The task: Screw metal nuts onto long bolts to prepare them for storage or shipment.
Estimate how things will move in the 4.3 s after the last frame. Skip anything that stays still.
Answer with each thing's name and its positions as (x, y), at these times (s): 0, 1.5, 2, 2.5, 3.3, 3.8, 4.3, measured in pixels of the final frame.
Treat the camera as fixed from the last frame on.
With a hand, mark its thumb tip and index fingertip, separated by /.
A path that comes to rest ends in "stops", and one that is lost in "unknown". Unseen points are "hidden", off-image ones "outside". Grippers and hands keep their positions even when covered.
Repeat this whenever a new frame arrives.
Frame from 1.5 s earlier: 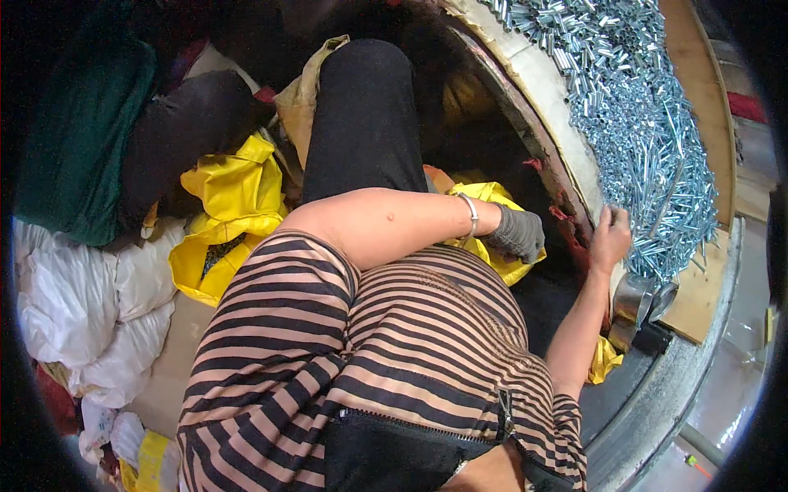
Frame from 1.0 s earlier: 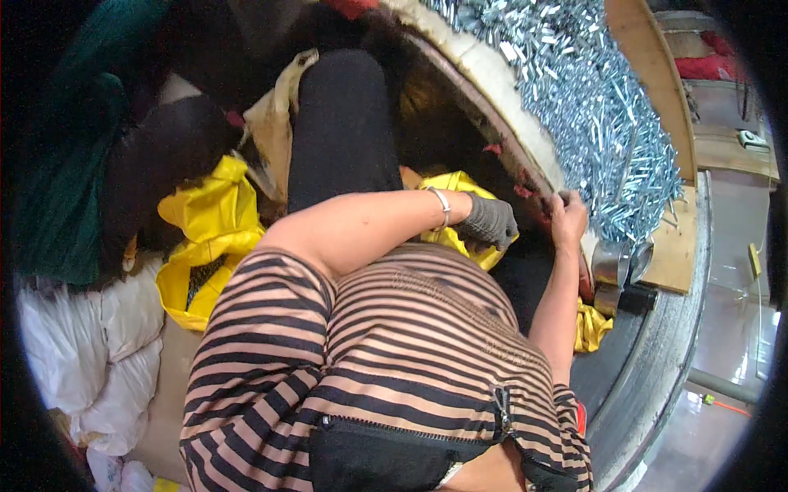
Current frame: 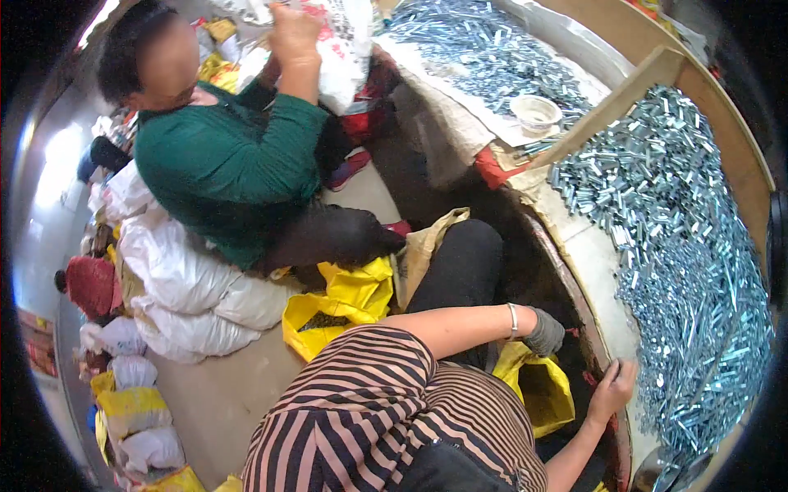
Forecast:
empty yellow woven sack: hidden hidden (517, 291) (449, 154) (466, 152) (442, 104) (386, 62)
left hand: (543, 349)/(543, 346) (194, 184)/(209, 166) (509, 287)/(498, 276) (325, 132)/(332, 129) (360, 155)/(368, 140) (329, 87)/(334, 82) (446, 190)/(450, 186)
right hand: (617, 362)/(619, 362) (612, 384)/(620, 377) (622, 364)/(625, 363) stops

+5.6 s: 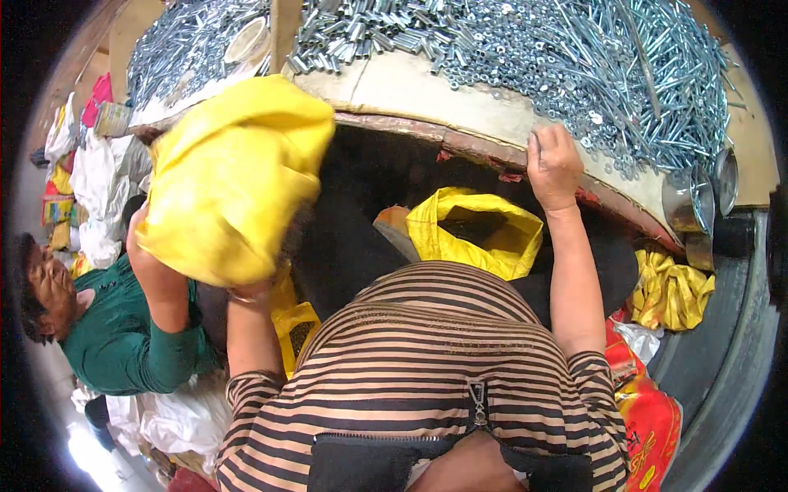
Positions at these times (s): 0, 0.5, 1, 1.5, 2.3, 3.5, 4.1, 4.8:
empty yellow woven sack: (236, 178) (384, 168) hidden hidden hidden hidden hidden hidden
handful of metal sleeves: hidden hidden hidden hidden hidden (393, 84) (481, 153) (468, 141)
long steel bolt: hidden hidden hidden hidden hidden hidden (583, 78) (579, 162)
left hand: (239, 214)/(230, 189) (233, 233)/(231, 209) (240, 215)/(243, 201) (202, 313)/(205, 303) (389, 148)/(381, 147) (393, 49)/(391, 54) (492, 131)/(489, 144) (462, 114)/(483, 121)
right hand: (534, 138)/(538, 136) (536, 143)/(540, 135) (536, 165)/(540, 149) (543, 167)/(545, 151) (537, 136)/(542, 135) (535, 138)/(541, 137) (609, 81)/(608, 78) (560, 159)/(558, 155)

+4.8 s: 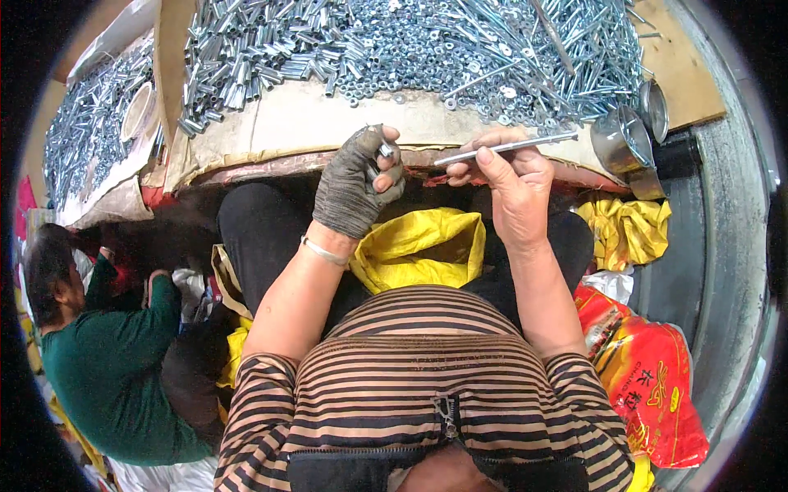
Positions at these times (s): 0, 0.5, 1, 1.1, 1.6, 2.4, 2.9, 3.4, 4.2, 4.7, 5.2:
handful of metal sleeves: (382, 160) (391, 189) (394, 186) (385, 183) (374, 171) (396, 187) hidden hidden hidden hidden hidden
long steel bolt: (505, 148) (444, 209) (387, 126) (376, 115) (361, 111) (396, 117) (418, 131) (466, 174) (463, 184) (447, 185) (402, 119)
small metal nut with washer: hidden hidden hidden hidden hidden hidden (456, 115) (503, 161) (504, 179) (473, 173) (398, 143)
left hand: (368, 134)/(393, 134) (393, 155)/(408, 155) (402, 178)/(406, 179) (396, 141)/(406, 154) (381, 135)/(391, 142) (413, 153)/(414, 172) (419, 178)/(413, 179) (421, 193)/(415, 189) (421, 196)/(423, 184) (414, 206)/(412, 193) (409, 168)/(405, 160)
right hand: (484, 150)/(480, 147) (415, 180)/(417, 174) (411, 148)/(412, 124) (463, 106)/(461, 107) (468, 115)/(459, 106) (450, 116)/(455, 109) (454, 117)/(460, 111) (509, 160)/(493, 152) (509, 175)/(493, 174) (476, 166)/(472, 152) (431, 265)/(442, 261)

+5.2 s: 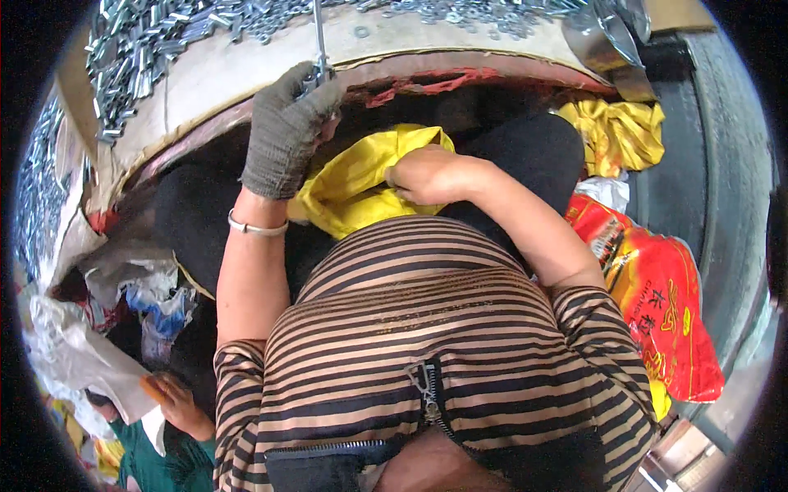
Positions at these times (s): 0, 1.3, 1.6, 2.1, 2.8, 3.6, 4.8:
long steel bolt: (320, 39) (256, 34) (366, 52) (393, 62) (373, 38) (420, 81) hidden
small metal nut with washer: (321, 68) (272, 60) (352, 93) (359, 94) (344, 83) hidden hidden
left hand: (341, 91)/(336, 84) (292, 66)/(298, 78) (357, 108)/(349, 100) (363, 108)/(356, 99) (352, 92)/(337, 91) (391, 122)/(372, 121) (269, 65)/(302, 68)
right hand: (399, 193)/(411, 186) (302, 25)/(307, 14) (392, 5)/(375, 2) (366, 83)/(360, 77) (391, 8)/(368, 26) (390, 92)/(413, 117) (389, 46)/(392, 38)

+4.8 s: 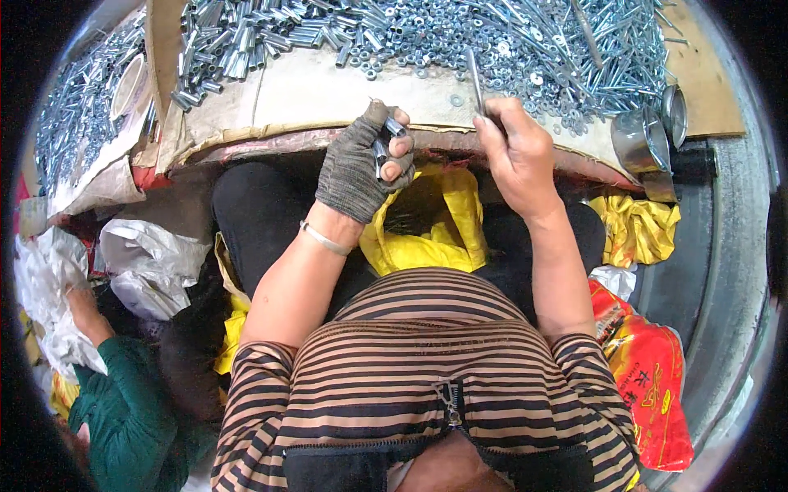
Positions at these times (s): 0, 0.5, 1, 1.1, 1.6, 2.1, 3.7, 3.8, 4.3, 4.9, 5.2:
handful of metal sleeves: (384, 143) (400, 158) (410, 185) (396, 171) (400, 182) hidden hidden hidden hidden hidden hidden
long steel bolt: (477, 86) (434, 161) (400, 114) (385, 105) (384, 83) (441, 114) (471, 135) (473, 136) (491, 154) (464, 108) (490, 140)
small metal nut with washer: hidden hidden hidden hidden (454, 96) (491, 100) (494, 95) (497, 97) (460, 178) (433, 144) (458, 166)
left hand: (374, 104)/(404, 119) (407, 123)/(412, 136) (419, 144)/(430, 151) (411, 128)/(422, 137) (419, 129)/(418, 141) (422, 160)/(409, 153) (454, 190)/(448, 183) (458, 193)/(453, 187) (456, 198)/(448, 183) (434, 163)/(423, 152) (454, 183)/(444, 170)
right hand: (481, 126)/(485, 119) (458, 187)/(462, 187) (446, 95)/(445, 88) (471, 91)/(471, 84) (454, 101)/(460, 96) (490, 105)/(485, 101) (502, 93)/(489, 86) (506, 95)/(492, 88) (475, 174)/(461, 169) (502, 115)/(447, 113) (481, 124)/(462, 141)

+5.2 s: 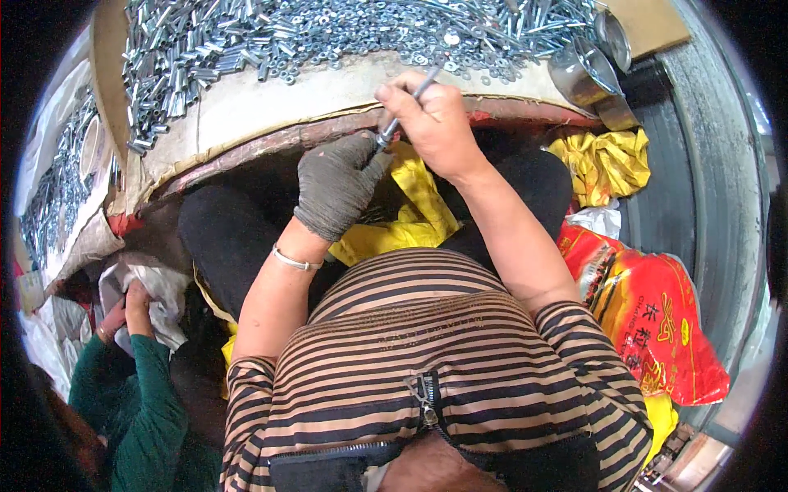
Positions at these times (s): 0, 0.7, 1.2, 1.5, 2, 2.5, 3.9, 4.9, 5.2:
handful of metal sleeves: hidden hidden (340, 157) (340, 144) (321, 140) (314, 140) (362, 161) hidden hidden
long steel bolt: (408, 106) (380, 172) hidden hidden hidden hidden hidden hidden hidden
long steel bolt: hidden hidden hidden outside (391, 73) (358, 136) (337, 118) (406, 126) (394, 125)
small metal nut with washer: hidden hidden hidden hidden hidden hidden (409, 80) (430, 96) (415, 95)
left hand: (386, 157)/(375, 148) (353, 141)/(350, 141) (341, 122)/(350, 117) (344, 119)/(360, 120) (306, 109)/(336, 105) (299, 111)/(317, 113) (362, 125)/(371, 140) (386, 172)/(371, 167) (375, 168)/(365, 158)
right hand: (386, 91)/(380, 114) (369, 184)/(390, 178) outside outside (383, 84)/(391, 84) (401, 149)/(401, 151) (408, 88)/(414, 81) (436, 91)/(419, 91) (417, 80)/(404, 96)

